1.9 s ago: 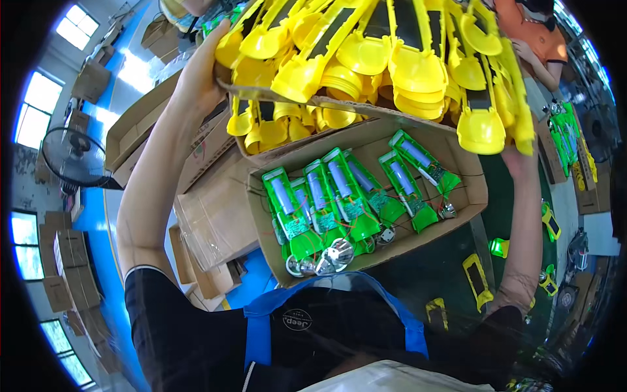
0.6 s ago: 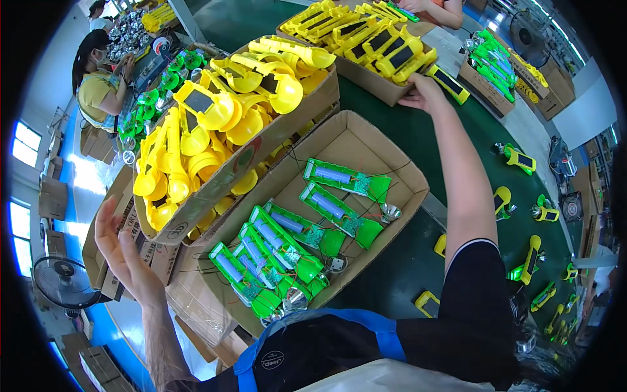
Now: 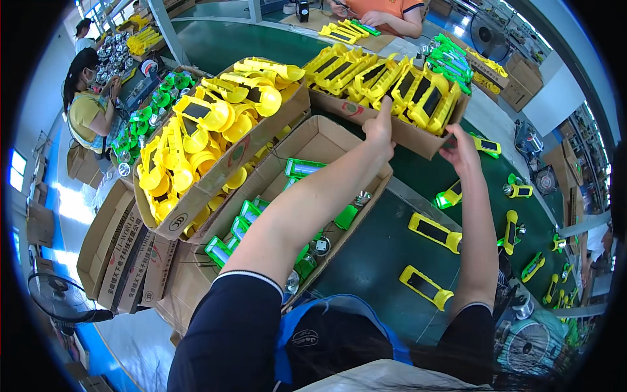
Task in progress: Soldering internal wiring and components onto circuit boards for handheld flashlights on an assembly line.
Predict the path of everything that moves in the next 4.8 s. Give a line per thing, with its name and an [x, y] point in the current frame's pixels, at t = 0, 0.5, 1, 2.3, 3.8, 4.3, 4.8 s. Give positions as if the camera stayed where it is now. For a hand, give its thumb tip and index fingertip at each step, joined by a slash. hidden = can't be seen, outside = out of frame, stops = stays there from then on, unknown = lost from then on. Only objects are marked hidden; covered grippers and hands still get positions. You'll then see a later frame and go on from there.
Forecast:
cardboard tray of yellow shells with black panels: [387, 93] [455, 135] [358, 383] [206, 288] [298, 339] stops
green flashlight body with circuit board: hidden hidden hidden hidden [274, 216] [283, 226] [305, 194]
soldering iron: hidden hidden hidden hidden [473, 317] [472, 295] [481, 310]
left hand: [387, 100]/[382, 116] [446, 158]/[440, 152] [227, 386]/[234, 354] [174, 287]/[175, 275] [256, 217]/[267, 207] [261, 228]/[278, 216] [287, 190]/[295, 184]
right hand: [449, 125]/[445, 127] [501, 212]/[494, 194] [512, 298]/[483, 290] [257, 348]/[241, 327] [477, 323]/[482, 315] [472, 311]/[476, 292] [488, 326]/[485, 311]

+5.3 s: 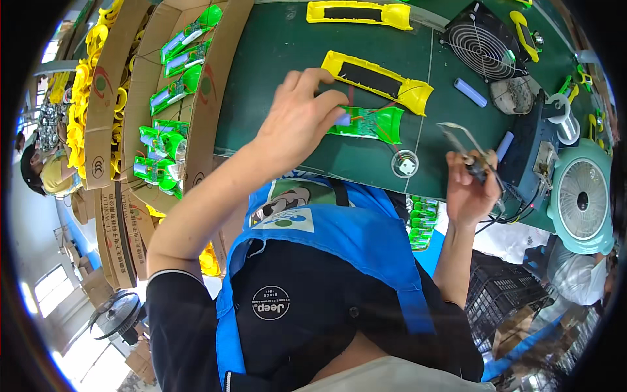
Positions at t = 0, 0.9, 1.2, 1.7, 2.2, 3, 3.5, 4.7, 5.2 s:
green flashlight body with circuit board: [355, 122] [362, 121] [364, 121] [365, 121] [366, 121] [321, 124] stops
yellow flashlight shell with black panel: [374, 81] [374, 81] [374, 81] [374, 81] [374, 81] [374, 78] [387, 111] stops
soldering iron: [477, 171] [433, 169] [432, 170] [436, 168] [453, 143] [418, 97] [446, 130] [431, 127] [445, 133]
left hand: [336, 109]/[341, 96] [353, 132]/[354, 127] [352, 132]/[353, 127] [351, 129]/[352, 124] [352, 128]/[353, 126] [350, 84]/[353, 78] [356, 92]/[357, 90] [351, 91]/[354, 92] [353, 91]/[352, 92]
right hand: [496, 175]/[484, 166] [434, 166]/[438, 164] [431, 168]/[437, 164] [435, 172]/[441, 165] [451, 153]/[466, 142] [399, 93]/[415, 77] [454, 127]/[451, 124] [430, 123]/[431, 120] [446, 129]/[446, 123]

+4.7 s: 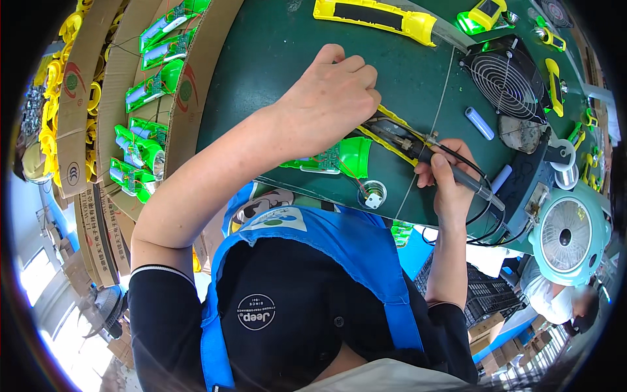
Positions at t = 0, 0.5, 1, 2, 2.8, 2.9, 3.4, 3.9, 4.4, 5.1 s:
green flashlight body with circuit board: [322, 159] [322, 159] [322, 159] [322, 159] [369, 188] stops
yellow flashlight shell with black panel: [387, 133] [387, 135] [387, 132] [386, 126] [375, 142] [373, 140] [379, 142] [381, 145] stops
soldering iron: [433, 157] [446, 164] [444, 165] [452, 133] [447, 138] [458, 149] [445, 167] [447, 165] [456, 179] [430, 160]
left hand: [353, 106]/[357, 107] [355, 107]/[354, 107] [356, 105]/[353, 106] [375, 176]/[391, 166] [368, 150]/[373, 149] [364, 147]/[368, 145] [358, 141]/[360, 140] [358, 142]/[361, 141] [355, 145]/[361, 138] [363, 145]/[364, 145]
right hand: [434, 154]/[434, 148] [449, 162]/[449, 153] [455, 175]/[454, 161] [460, 141]/[461, 127] [464, 151]/[454, 132] [478, 163]/[465, 145] [450, 161]/[447, 157] [449, 158]/[448, 154] [465, 178]/[462, 167] [427, 174]/[437, 153]

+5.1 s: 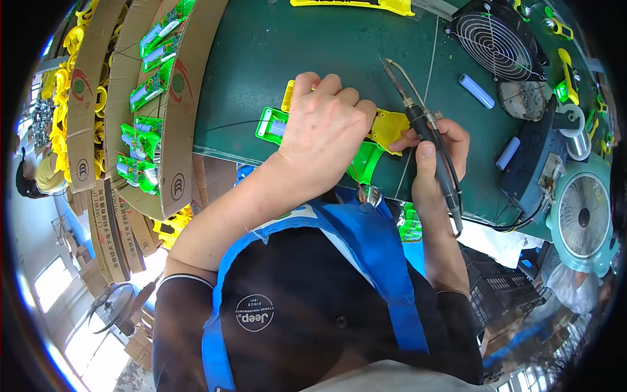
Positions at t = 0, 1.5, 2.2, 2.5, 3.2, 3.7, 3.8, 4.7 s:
green flashlight body with circuit board: [360, 160] [346, 160] [348, 161] [348, 161] [348, 161] [331, 150] [331, 150] outside
yellow flashlight shell with black panel: [377, 124] [346, 107] [346, 107] [346, 107] [346, 107] [346, 107] [348, 102] outside
soldering iron: [424, 129] [426, 173] [430, 176] [424, 179] [451, 165] [468, 148] [473, 146] [469, 154]
left hand: [353, 120]/[354, 120] [329, 155]/[329, 157] [331, 156]/[330, 157] unknown
right hand: [420, 142]/[432, 123] [428, 167]/[428, 160] [440, 173]/[440, 163] [430, 176]/[430, 166] [464, 169]/[458, 154] [486, 159]/[479, 143] [489, 157]/[482, 142] [484, 157]/[476, 148]

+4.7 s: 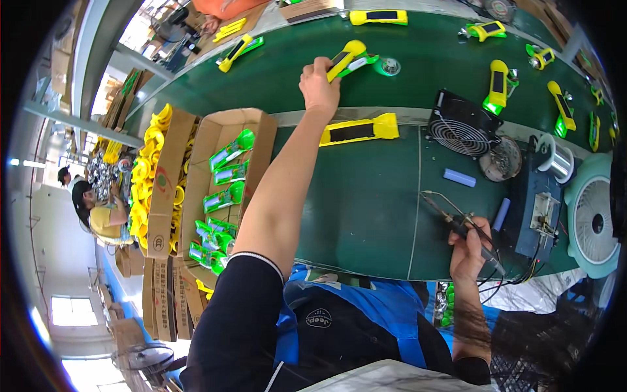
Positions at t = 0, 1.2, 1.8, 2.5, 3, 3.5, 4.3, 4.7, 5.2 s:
yellow flashlight shell with black panel: [341, 61] [330, 85] hidden hidden hidden hidden hidden hidden hidden
soldering iron: [461, 230] [434, 179] [451, 257] [426, 256] [422, 256] [419, 260] [435, 215] [414, 173] [433, 214]
green flashlight body with circuit board: hidden [192, 243] [364, 231] [370, 232] [372, 233] [371, 233] [372, 234] [345, 238] [345, 238]
yellow flashlight shell with black panel: [357, 130] [357, 130] [357, 130] [357, 130] [357, 130] [357, 130] [357, 130] [359, 183] [370, 212]
left hand: [336, 81]/[328, 67] [187, 257]/[182, 234] [358, 226]/[362, 209] [358, 234]/[356, 231] [357, 235]/[356, 231] [358, 234]/[357, 231] [355, 234]/[353, 232] [389, 226]/[389, 216] [345, 205]/[344, 203]
right hand: [473, 229]/[468, 223] [422, 171]/[427, 155] [463, 262]/[462, 248] [431, 254]/[435, 250] [424, 257]/[430, 251] [419, 262]/[429, 255] [433, 227]/[448, 211] [402, 180]/[412, 162] [432, 220]/[440, 208]

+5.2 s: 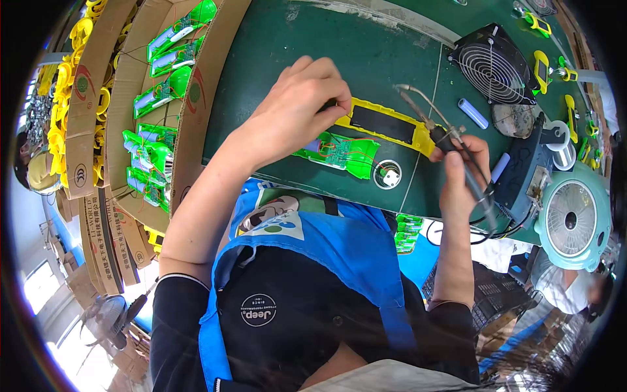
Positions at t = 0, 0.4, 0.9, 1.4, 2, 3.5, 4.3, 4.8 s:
soldering iron: [447, 145] [432, 142] [430, 143] [446, 145] [444, 144] [440, 157] [432, 155] [423, 148]
yellow flashlight shell with black panel: [382, 123] [383, 130] [382, 129] [385, 128] [382, 128] [386, 145] [387, 143] [375, 137]
left hand: [336, 107]/[336, 104] [347, 113]/[344, 111] [346, 109]/[343, 109] [345, 109]/[343, 109] [347, 111]/[347, 111] [362, 137]/[364, 135] [364, 137]/[364, 135] [356, 126]/[353, 121]
right hand: [447, 151]/[453, 140] [437, 134]/[433, 132] [429, 136]/[428, 132] [455, 149]/[453, 140] [455, 152]/[455, 141] [445, 155]/[444, 148] [426, 174]/[442, 154] [419, 161]/[433, 145]

